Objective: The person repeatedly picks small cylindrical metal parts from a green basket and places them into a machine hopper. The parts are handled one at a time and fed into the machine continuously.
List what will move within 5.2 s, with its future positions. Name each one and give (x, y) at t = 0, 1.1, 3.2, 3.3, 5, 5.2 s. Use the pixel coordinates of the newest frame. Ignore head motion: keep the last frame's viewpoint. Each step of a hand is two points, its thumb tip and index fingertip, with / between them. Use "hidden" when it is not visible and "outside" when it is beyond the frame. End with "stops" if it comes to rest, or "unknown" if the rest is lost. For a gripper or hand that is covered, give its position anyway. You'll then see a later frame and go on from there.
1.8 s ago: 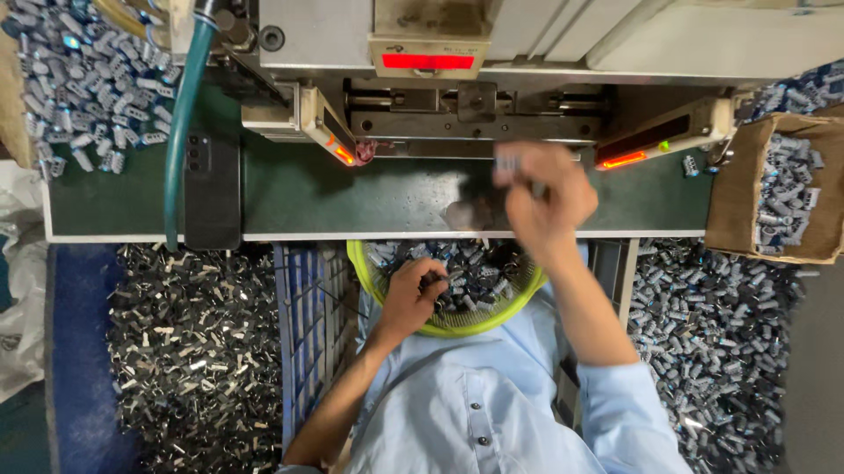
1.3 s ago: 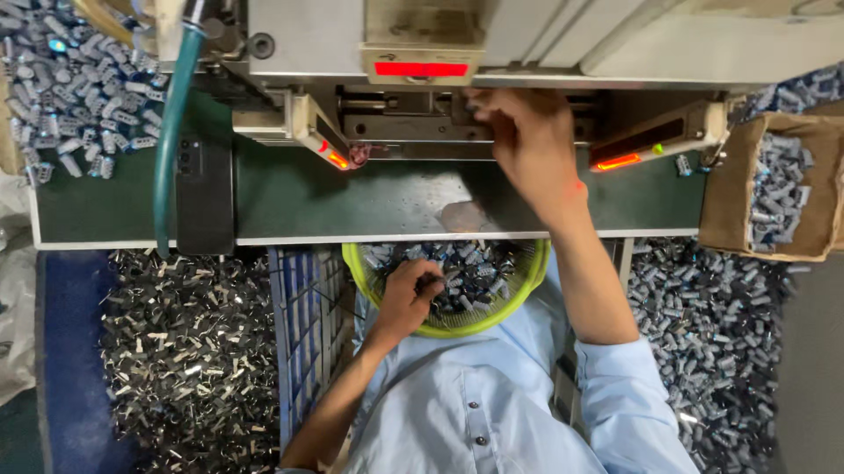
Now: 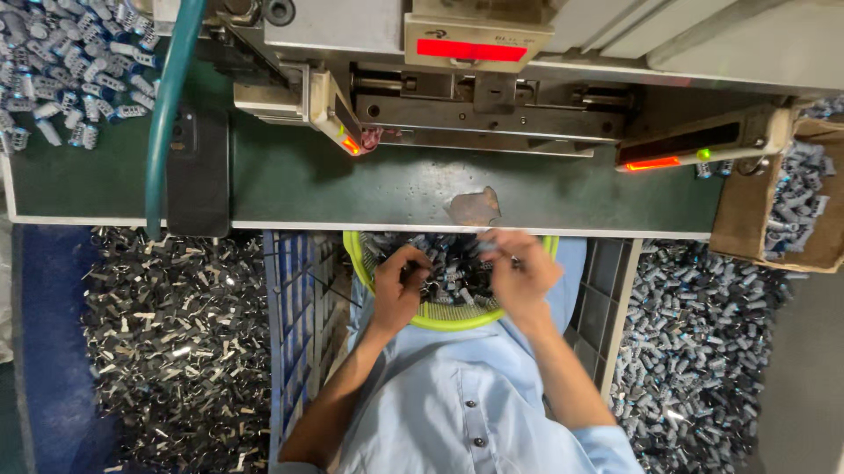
bunch of black metal clips: (410, 273) (421, 284) (405, 274) (404, 274) (389, 330) (390, 332)
left hand: (420, 271)/(424, 264) (416, 271)/(419, 268) (419, 267)/(412, 249) (419, 268)/(411, 250) (398, 358)/(390, 342) (403, 336)/(391, 327)
right hand: (503, 243)/(503, 243) (453, 281)/(444, 262) unknown

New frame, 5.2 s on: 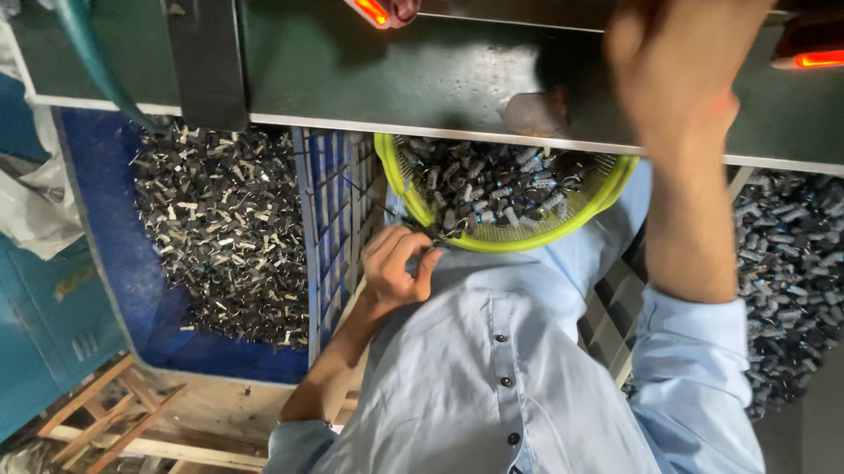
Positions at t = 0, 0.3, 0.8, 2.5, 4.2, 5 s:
bunch of black metal clips: (425, 245) (440, 233) (448, 232) hidden (454, 214) (453, 208)
left hand: (439, 250)/(426, 239) (443, 243)/(441, 219) (446, 244)/(443, 228) (484, 241)/(479, 216) (448, 187)/(452, 188) (445, 188)/(449, 186)
right hand: (622, 45)/(623, 40) (459, 237)/(448, 208) (463, 236)/(470, 223) (650, 19)/(647, 1) (642, 33)/(705, 25) (644, 56)/(633, 52)

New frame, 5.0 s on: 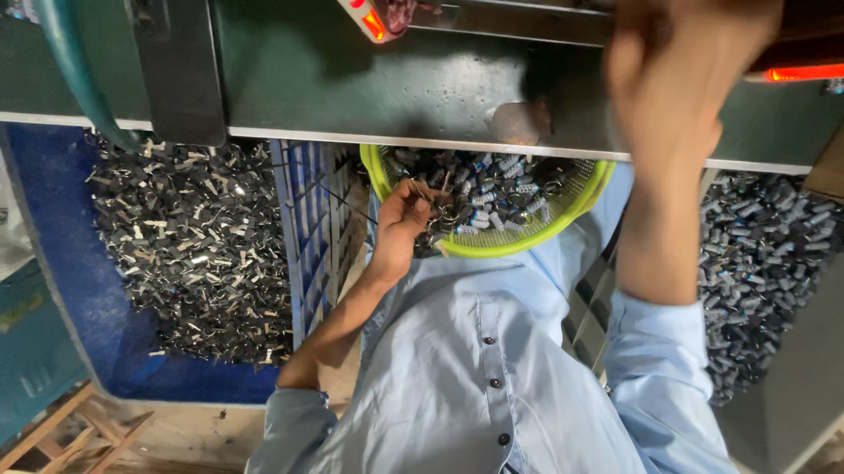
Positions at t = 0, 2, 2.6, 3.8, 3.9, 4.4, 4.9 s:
left hand: (428, 196)/(431, 193) (453, 212)/(427, 189) (448, 220)/(422, 195) (452, 212)/(436, 190) (448, 212)/(436, 192) (449, 215)/(442, 203) (454, 219)/(451, 212)

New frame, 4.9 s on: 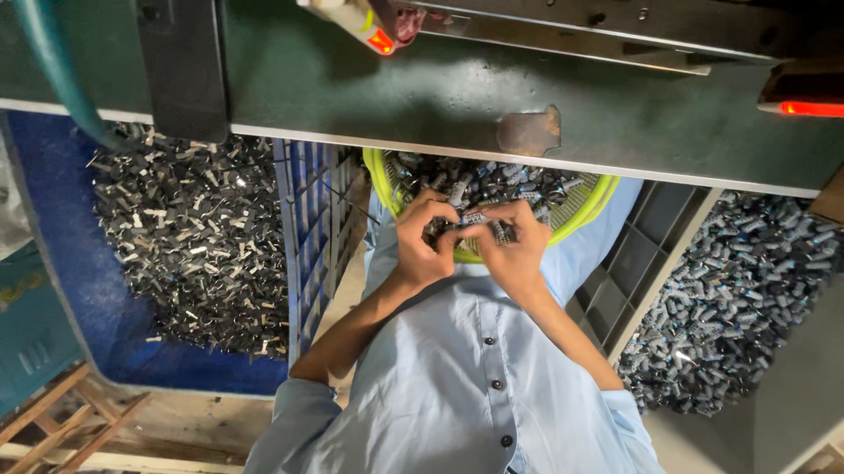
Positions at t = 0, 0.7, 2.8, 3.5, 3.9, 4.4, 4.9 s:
bunch of black metal clips: (437, 229) (441, 220) (437, 230) (439, 231) (445, 232) (441, 229) (388, 263)
small grey-blue cylindrical part: hidden hidden hidden (476, 225) (558, 185) hidden hidden
left hand: (455, 225)/(451, 218) (465, 221)/(462, 208) (462, 229)/(452, 222) (458, 227)/(458, 217) (460, 229)/(460, 223) (456, 218)/(458, 213) (390, 246)/(390, 244)
right hand: (473, 220)/(489, 213) outside (680, 37)/outside (484, 224)/(482, 218) (601, 178)/(594, 172) outside (438, 257)/(432, 249)

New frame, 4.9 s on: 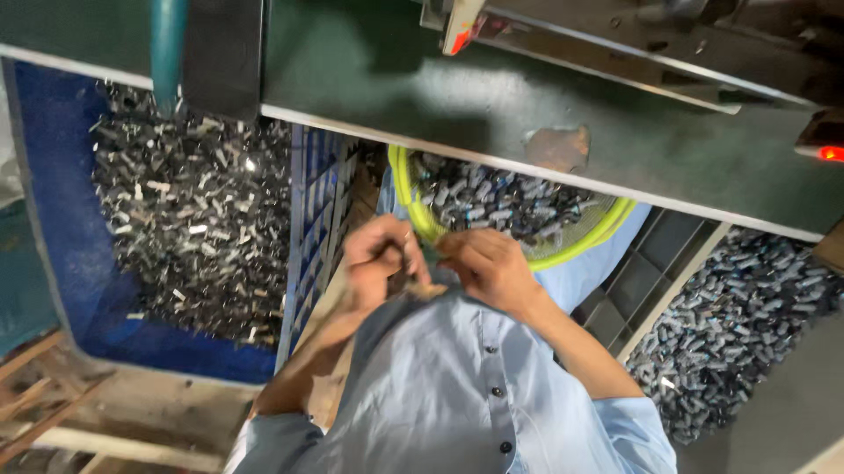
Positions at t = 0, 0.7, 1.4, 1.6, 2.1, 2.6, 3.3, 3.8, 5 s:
small grey-blue cylindrical part: hidden hidden hidden hidden (517, 235) (527, 232) (667, 135) hidden hidden
left hand: (403, 247)/(403, 245) (471, 242)/(470, 232) (470, 228)/(465, 226) (459, 238)/(458, 229) (501, 237)/(505, 229) (508, 245)/(507, 235) (472, 215)/(478, 214) (448, 217)/(452, 234) (376, 326)/(388, 321)
right hand: (448, 262)/(444, 254) (489, 237)/(482, 212) (509, 253)/(512, 240) (515, 260)/(507, 242) (518, 237)/(528, 241) (517, 237)/(540, 227) (663, 124)/(711, 130) unknown

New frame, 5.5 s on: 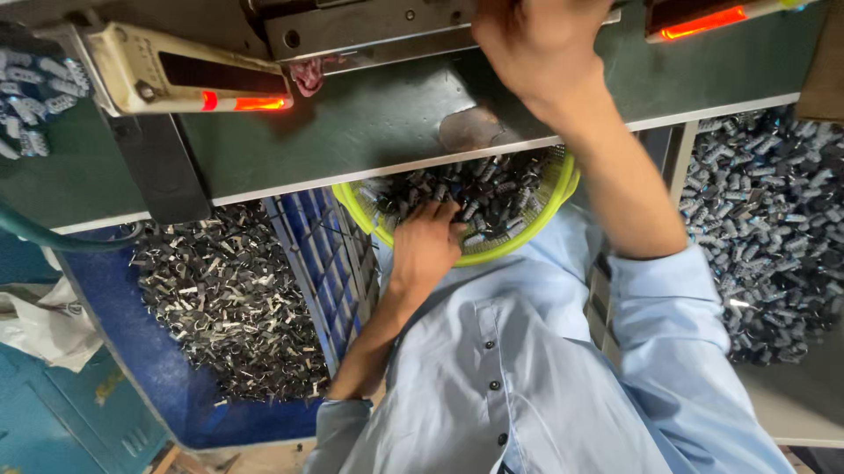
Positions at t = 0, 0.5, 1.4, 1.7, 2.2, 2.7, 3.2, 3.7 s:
small grey-blue cylindrical part: hidden hidden (487, 225) (510, 196) hidden hidden hidden hidden
small grey-blue cylindrical part: hidden hidden hidden hidden hidden hidden (497, 210) (520, 172)
left hand: (461, 224)/(456, 206) (468, 197)/(473, 190) (462, 242)/(474, 223) (478, 262)/(482, 246) (446, 249)/(455, 249) (421, 231)/(425, 235) (476, 222)/(475, 211) (305, 243)/(341, 252)

